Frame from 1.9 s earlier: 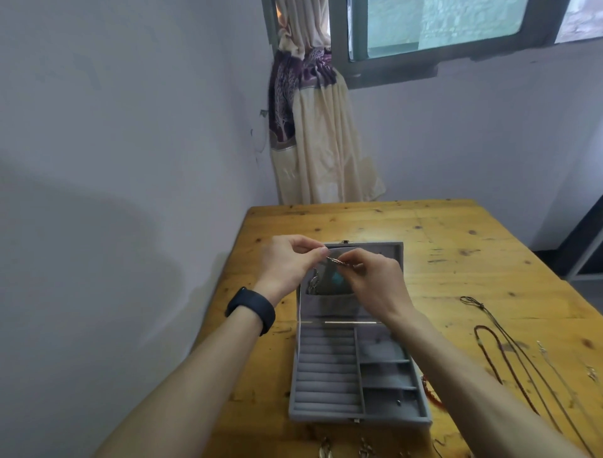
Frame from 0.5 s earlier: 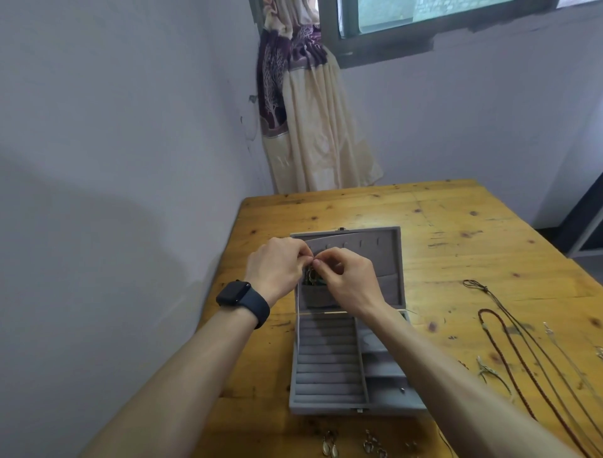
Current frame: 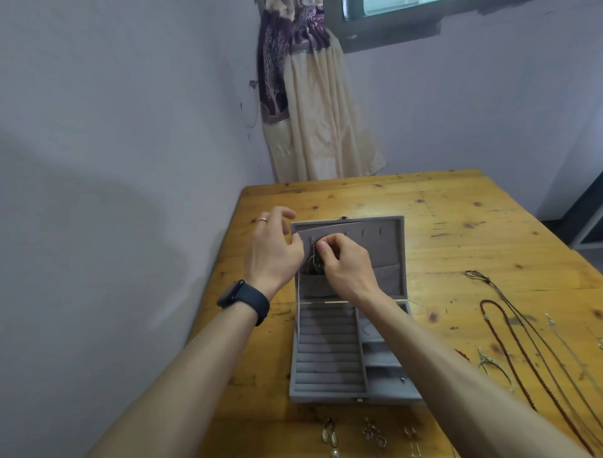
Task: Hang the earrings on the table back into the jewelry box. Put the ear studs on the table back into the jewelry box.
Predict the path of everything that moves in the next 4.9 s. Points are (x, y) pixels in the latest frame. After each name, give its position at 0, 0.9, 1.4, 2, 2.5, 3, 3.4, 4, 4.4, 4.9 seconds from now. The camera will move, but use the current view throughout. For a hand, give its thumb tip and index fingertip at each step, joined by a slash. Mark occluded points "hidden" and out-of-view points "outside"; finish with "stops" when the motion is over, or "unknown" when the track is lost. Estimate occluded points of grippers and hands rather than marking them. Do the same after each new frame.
left hand: (299, 230)/(295, 214) (310, 243)/(289, 217) (314, 248)/(291, 215) (311, 245)/(296, 217) (316, 264)/(293, 216) (321, 273)/(287, 221) (316, 281)/(291, 236) (306, 293)/(290, 265) (297, 372)/(294, 368) (324, 418)/(324, 407)
right hand: (321, 241)/(318, 247) (320, 235)/(317, 245) (319, 240)/(316, 253) (314, 244)/(311, 257) (325, 283)/(324, 266) (323, 289)/(322, 271) (323, 292)/(321, 267) (342, 310)/(340, 286) (350, 419)/(348, 404) (333, 423)/(332, 408)

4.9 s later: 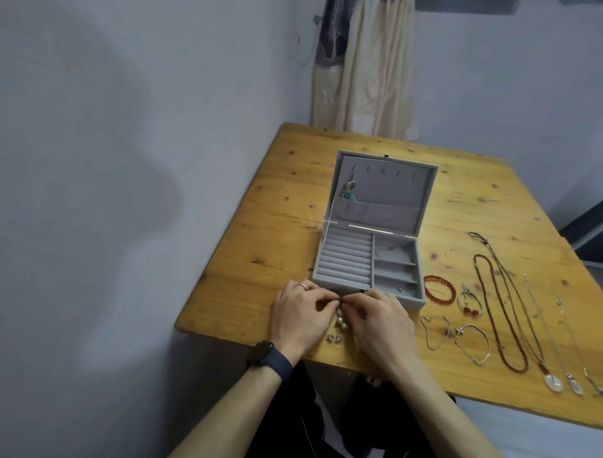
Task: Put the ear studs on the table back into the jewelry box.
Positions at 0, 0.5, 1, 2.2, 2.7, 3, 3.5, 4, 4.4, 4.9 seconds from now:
gold oval drop earring: (337, 310) hidden hidden hidden hidden (363, 242) stops
gold oval drop earring: (341, 312) (355, 288) (367, 266) (365, 246) stops
left hand: (338, 295)/(337, 291) (336, 268)/(337, 266) (358, 248)/(360, 246) (361, 233)/(362, 234) (362, 233)/(353, 230) (368, 226)/(360, 229) (343, 283)/(347, 278) (343, 318)/(346, 311) (342, 306)/(340, 303) (357, 249)/(356, 245)
right hand: (344, 300)/(343, 294) (362, 289)/(361, 282) (371, 256)/(366, 254) (370, 234)/(368, 232) (369, 233)/(372, 231) (383, 233)/(378, 230) (377, 298)/(376, 290) (341, 319)/(343, 312) (350, 310)/(352, 306) (378, 263)/(380, 256)

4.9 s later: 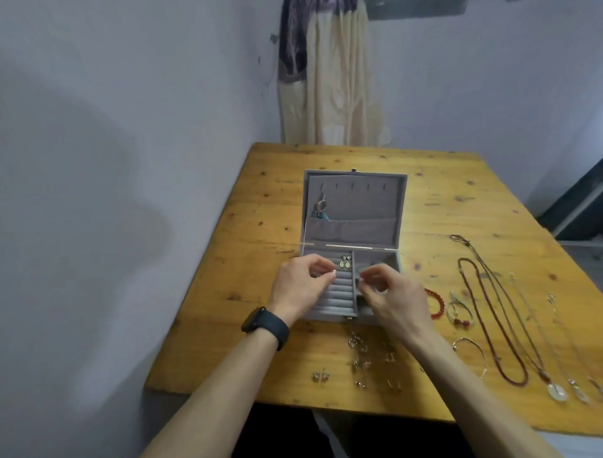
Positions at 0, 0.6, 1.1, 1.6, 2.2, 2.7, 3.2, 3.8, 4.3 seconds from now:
left hand: (335, 272)/(334, 267) (348, 272)/(344, 268) (344, 276)/(341, 267) (343, 276)/(339, 266) (312, 371)/(316, 354) (317, 372)/(312, 366) (315, 271)/(314, 271) (327, 268)/(324, 268) (326, 268)/(323, 267)
right hand: (358, 283)/(360, 276) (349, 271)/(350, 268) (348, 269)/(351, 262) (351, 271)/(354, 262) (326, 377)/(332, 364) (327, 373)/(329, 369) (345, 283)/(345, 281) (331, 270)/(329, 269) (329, 267)/(330, 266)

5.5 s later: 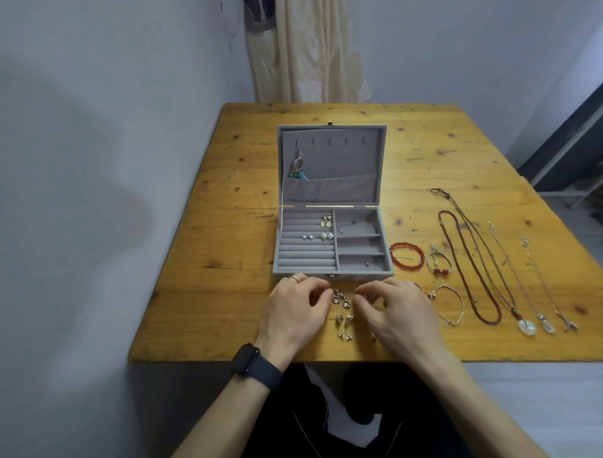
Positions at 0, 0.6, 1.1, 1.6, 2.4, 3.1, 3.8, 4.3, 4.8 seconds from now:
silver loop earring: (336, 297) (340, 298) hidden hidden hidden hidden (285, 222) (290, 223) (293, 223)
silver loop earring: (346, 302) (345, 300) hidden hidden (320, 243) (319, 230) (306, 225) (299, 222) (300, 224)
left hand: (331, 287)/(330, 282) (339, 286)/(338, 279) (342, 280)/(336, 277) (321, 267)/(315, 267) (282, 230)/(281, 229) (272, 213)/(279, 203) (284, 211)/(287, 210) (289, 206)/(294, 205) (282, 206)/(287, 203)
right hand: (354, 294)/(355, 291) (348, 289)/(346, 282) (374, 287)/(370, 282) (363, 272)/(360, 265) (319, 236)/(314, 228) (317, 220)/(312, 212) (305, 216)/(301, 210) (298, 207)/(295, 207) (295, 207)/(298, 206)

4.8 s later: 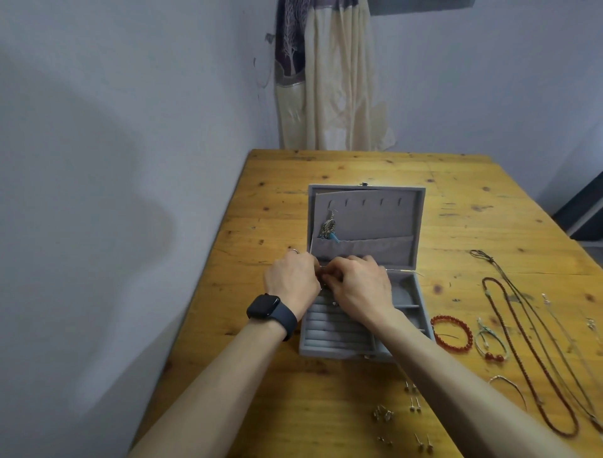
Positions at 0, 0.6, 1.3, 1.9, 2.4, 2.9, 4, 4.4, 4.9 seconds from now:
gold flower ear stud: (377, 413) (377, 413) (377, 413) (377, 413) (377, 413) (377, 413) (377, 413) (373, 405) (361, 379)
gold flower ear stud: (388, 415) (388, 415) (388, 415) (388, 415) (388, 415) (388, 415) (388, 415) (385, 406) (392, 379)
left hand: (310, 268)/(315, 263) (323, 281)/(315, 274) (314, 290)/(313, 283) (314, 285)/(316, 275) (315, 286)/(317, 275) (316, 289)/(318, 276) (385, 420)/(373, 407) (372, 408)/(372, 402) (357, 386)/(361, 379)
right hand: (324, 270)/(327, 266) (337, 282)/(334, 277) (331, 293)/(323, 284) (332, 284)/(320, 271) (333, 285)/(322, 273) (334, 285)/(323, 269) (391, 420)/(389, 401) (388, 413)/(383, 401) (396, 388)/(389, 377)

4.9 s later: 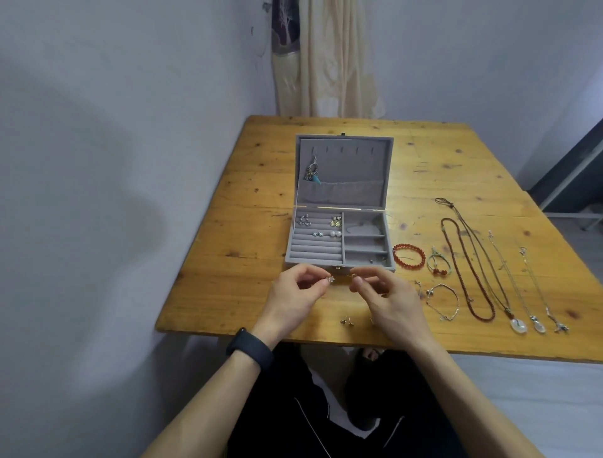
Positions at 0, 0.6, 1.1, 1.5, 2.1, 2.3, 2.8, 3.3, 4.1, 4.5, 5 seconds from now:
gold flower ear stud: (331, 280) (303, 243) (301, 239) (299, 235) stops
gold flower ear stud: (353, 276) (328, 245) (319, 240) (312, 236) (303, 231) stops
left hand: (326, 281)/(330, 276) (300, 243)/(302, 240) (299, 225)/(300, 221) (301, 227)/(301, 227) (296, 225)/(298, 223) (292, 228)/(296, 226) (290, 230)/(297, 224) (303, 226)/(304, 217) (302, 228)/(305, 218) (321, 268)/(326, 257) (371, 285)/(369, 278)
right hand: (355, 279)/(351, 273) (330, 247)/(331, 237) (316, 232)/(318, 225) (316, 235)/(317, 228) (304, 225)/(310, 221) (306, 225)/(312, 221) (300, 229)/(308, 226) (319, 231)/(322, 224) (344, 228)/(343, 221) (391, 280)/(390, 270) (377, 287)/(377, 281)

